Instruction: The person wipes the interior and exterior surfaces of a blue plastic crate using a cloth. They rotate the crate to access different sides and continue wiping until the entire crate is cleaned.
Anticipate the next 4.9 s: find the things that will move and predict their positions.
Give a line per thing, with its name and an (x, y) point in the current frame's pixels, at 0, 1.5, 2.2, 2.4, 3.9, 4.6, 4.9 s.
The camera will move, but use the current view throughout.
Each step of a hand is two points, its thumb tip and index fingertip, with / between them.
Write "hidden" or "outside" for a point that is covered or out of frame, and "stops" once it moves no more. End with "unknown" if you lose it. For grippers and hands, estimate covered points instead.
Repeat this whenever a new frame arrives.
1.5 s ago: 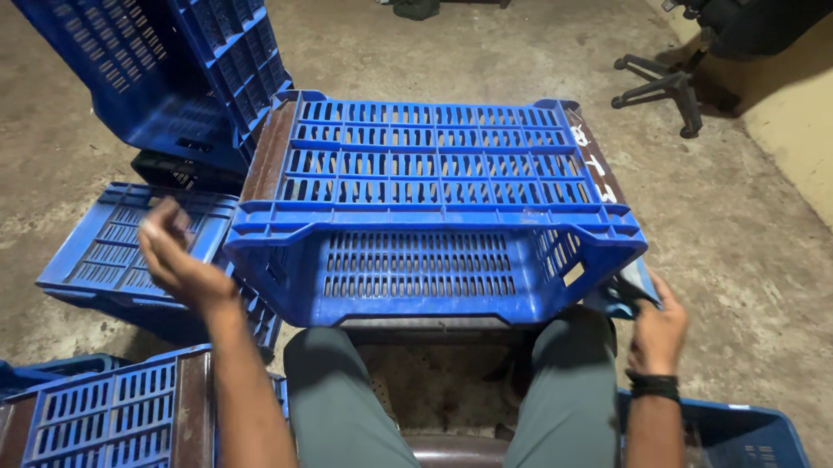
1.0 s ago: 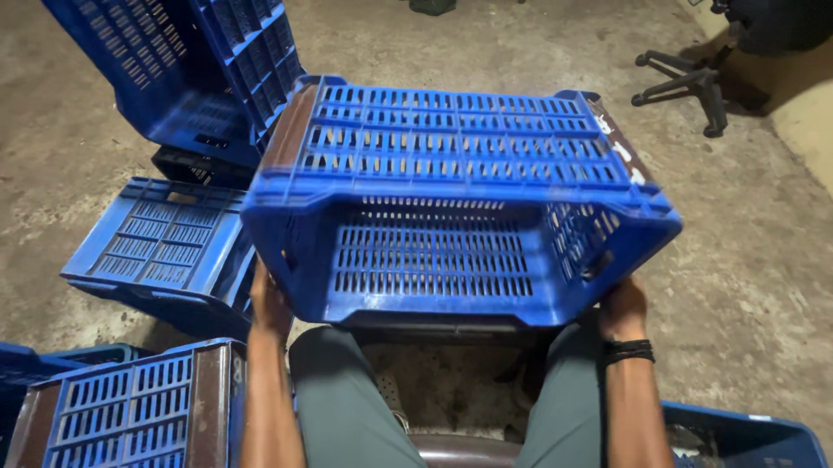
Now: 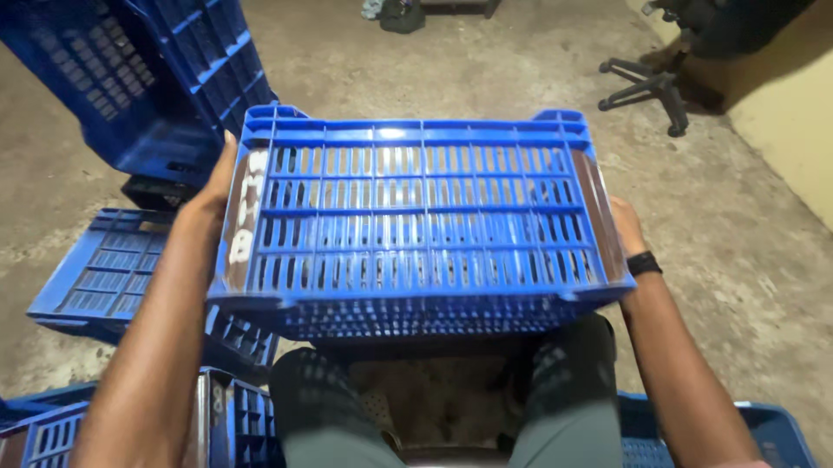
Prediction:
blue plastic crate: (416, 221) (426, 244) (425, 249) (421, 250) (422, 235) (429, 243) (427, 247)
light blue cloth: hidden (613, 179) (589, 136) (600, 172) (395, 223) (425, 198) (303, 236)
left hand: (231, 131)/(283, 145) (528, 294)/(509, 227) (524, 292)/(503, 228) (531, 290)/(499, 214) (256, 221)/(235, 180) (255, 186)/(231, 152) (248, 189)/(239, 157)
right hand: (598, 197)/(586, 195) (618, 233)/(606, 205) (592, 172)/(580, 144) (606, 223)/(591, 189) (447, 278)/(395, 253) (421, 250)/(401, 216) (340, 298)/(290, 266)

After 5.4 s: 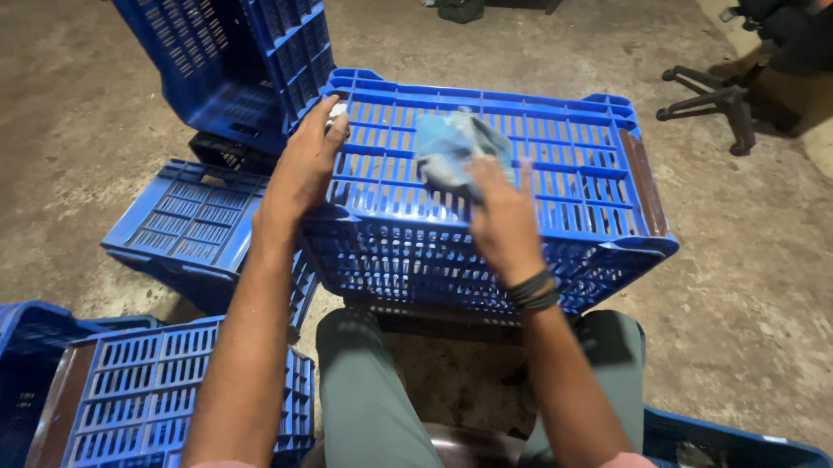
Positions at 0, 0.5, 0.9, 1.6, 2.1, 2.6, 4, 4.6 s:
light blue cloth: (458, 149) (346, 157) (343, 85) (323, 129) (336, 108) (346, 146) (600, 117) (454, 111)
left hand: (344, 117)/(333, 96) (292, 112)/(314, 93) (276, 108)/(282, 82) (277, 111)/(287, 85) (274, 108)/(282, 81) (279, 101)/(280, 84) (325, 128)/(314, 124) (366, 144)/(364, 131)
right hand: (485, 199)/(470, 164) (352, 219)/(320, 184) (324, 118)/(325, 114) (332, 168)/(311, 162) (337, 145)/(321, 145) (380, 179)/(342, 170) (612, 164)/(580, 139) (445, 154)/(427, 124)

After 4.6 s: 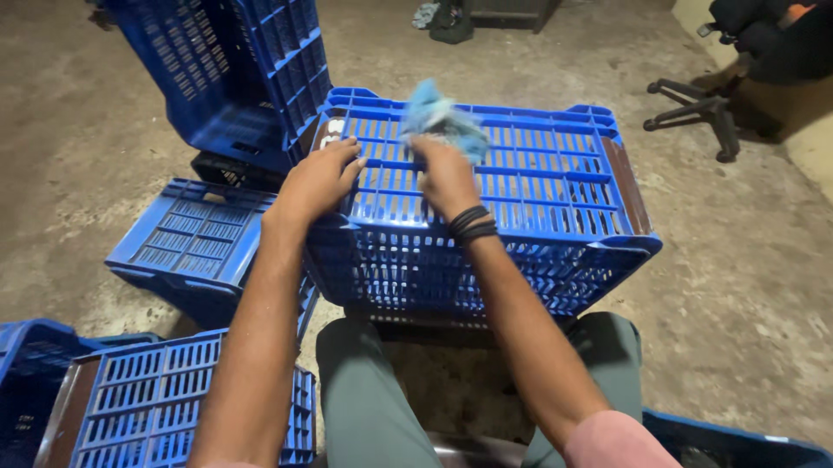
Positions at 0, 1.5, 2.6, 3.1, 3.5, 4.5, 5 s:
light blue cloth: (442, 125) (462, 125) (462, 95) (529, 110) (400, 105) (591, 115) (566, 170)
left hand: (359, 160)/(357, 148) (319, 119)/(331, 125) (310, 116)/(311, 113) (320, 117)/(313, 115) (320, 120)/(315, 119) (317, 112)/(326, 125) (317, 114)/(324, 129)
right hand: (436, 166)/(417, 138) (458, 183)/(439, 149) (480, 141)/(444, 127) (500, 121)/(495, 120) (364, 129)/(356, 118) (617, 158)/(581, 126) (563, 220)/(546, 180)

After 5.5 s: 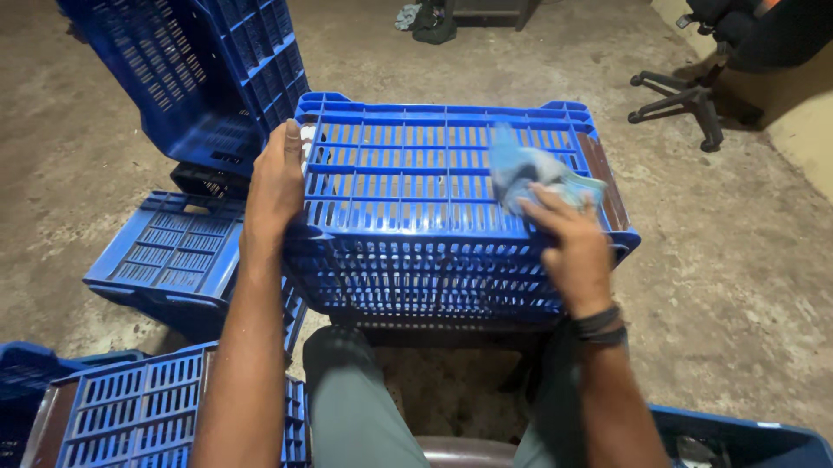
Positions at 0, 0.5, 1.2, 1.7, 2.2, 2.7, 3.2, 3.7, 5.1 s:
light blue cloth: (540, 175) (483, 174) (406, 210) (533, 190) (319, 189) (508, 161) (315, 166) (295, 157) (435, 122)
left hand: (288, 121)/(301, 134) (292, 124)/(301, 129) (296, 131)/(301, 143) (297, 129)/(303, 142) (283, 132)/(294, 146) (289, 133)/(298, 139) (278, 135)/(287, 132) (261, 124)/(264, 117) (330, 144)/(320, 136)
right hand: (558, 246)/(518, 199) (474, 250)/(447, 197) (450, 253)/(416, 219) (558, 246)/(536, 193) (348, 257)/(309, 225) (527, 198)/(506, 163) (327, 227)/(293, 192) (312, 195)/(288, 194) (432, 170)/(414, 133)

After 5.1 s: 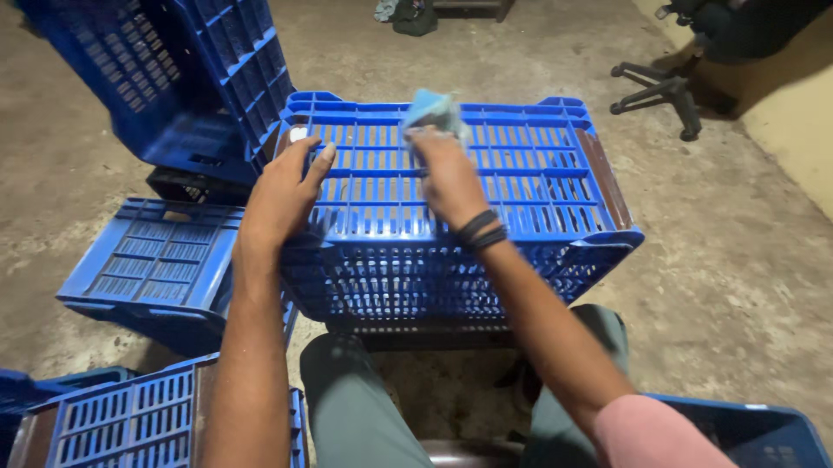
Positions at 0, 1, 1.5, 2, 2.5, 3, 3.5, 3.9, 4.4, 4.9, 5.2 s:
light blue cloth: (435, 120) (528, 99) (401, 116) (546, 104) (293, 112) (453, 105) (529, 101) (405, 87) (273, 149) (390, 212) (565, 202)
left hand: (328, 148)/(316, 139) (323, 146)/(311, 137) (325, 149)/(319, 146) (346, 160)/(329, 154) (314, 144)/(302, 145) (295, 136)/(292, 137) (285, 134)/(281, 130) (233, 137)/(252, 141) (222, 146)/(246, 149) (228, 142)/(262, 151) (253, 137)/(280, 154)
right hand: (433, 169)/(414, 131) (501, 127)/(499, 119) (429, 164)/(400, 142) (521, 138)/(522, 124) (342, 157)/(302, 133) (472, 116)/(462, 121) (530, 117)/(524, 99) (384, 100)/(380, 96) (281, 200)/(267, 188) (479, 249)/(414, 242) (614, 284)/(559, 233)

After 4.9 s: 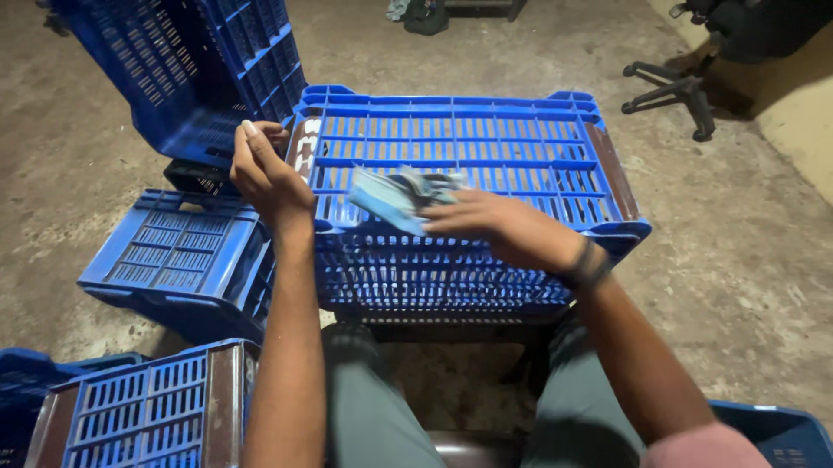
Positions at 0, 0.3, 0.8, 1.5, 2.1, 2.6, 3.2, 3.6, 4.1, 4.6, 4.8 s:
blue plastic crate: (458, 208) (459, 206) (455, 202) (458, 198) (460, 198) (460, 203) (463, 206) (470, 205) (446, 204) (465, 194) (476, 162)
light blue cloth: (404, 198) (575, 190) (600, 173) (599, 123) (490, 161) (367, 137) (582, 150) (664, 247) (650, 130) (654, 70) outside
left hand: (249, 124)/(280, 136) (272, 121)/(296, 140) (277, 117)/(296, 140) (319, 120)/(324, 128) (328, 122)/(331, 136) (313, 120)/(298, 99) (318, 125)/(306, 110) (294, 133)/(293, 117) (266, 249)/(250, 241) (540, 374)/(455, 306) (558, 325)/(493, 275)
right hand: (490, 235)/(426, 227) (622, 272)/(569, 219) (631, 247)/(588, 197) (629, 167)/(608, 127) (482, 218)/(470, 168) (412, 168)/(367, 167) (620, 204)/(571, 165) (700, 312)/(669, 269) (646, 144)/(624, 132) (670, 77)/(662, 58) (652, 32)/(666, 3)

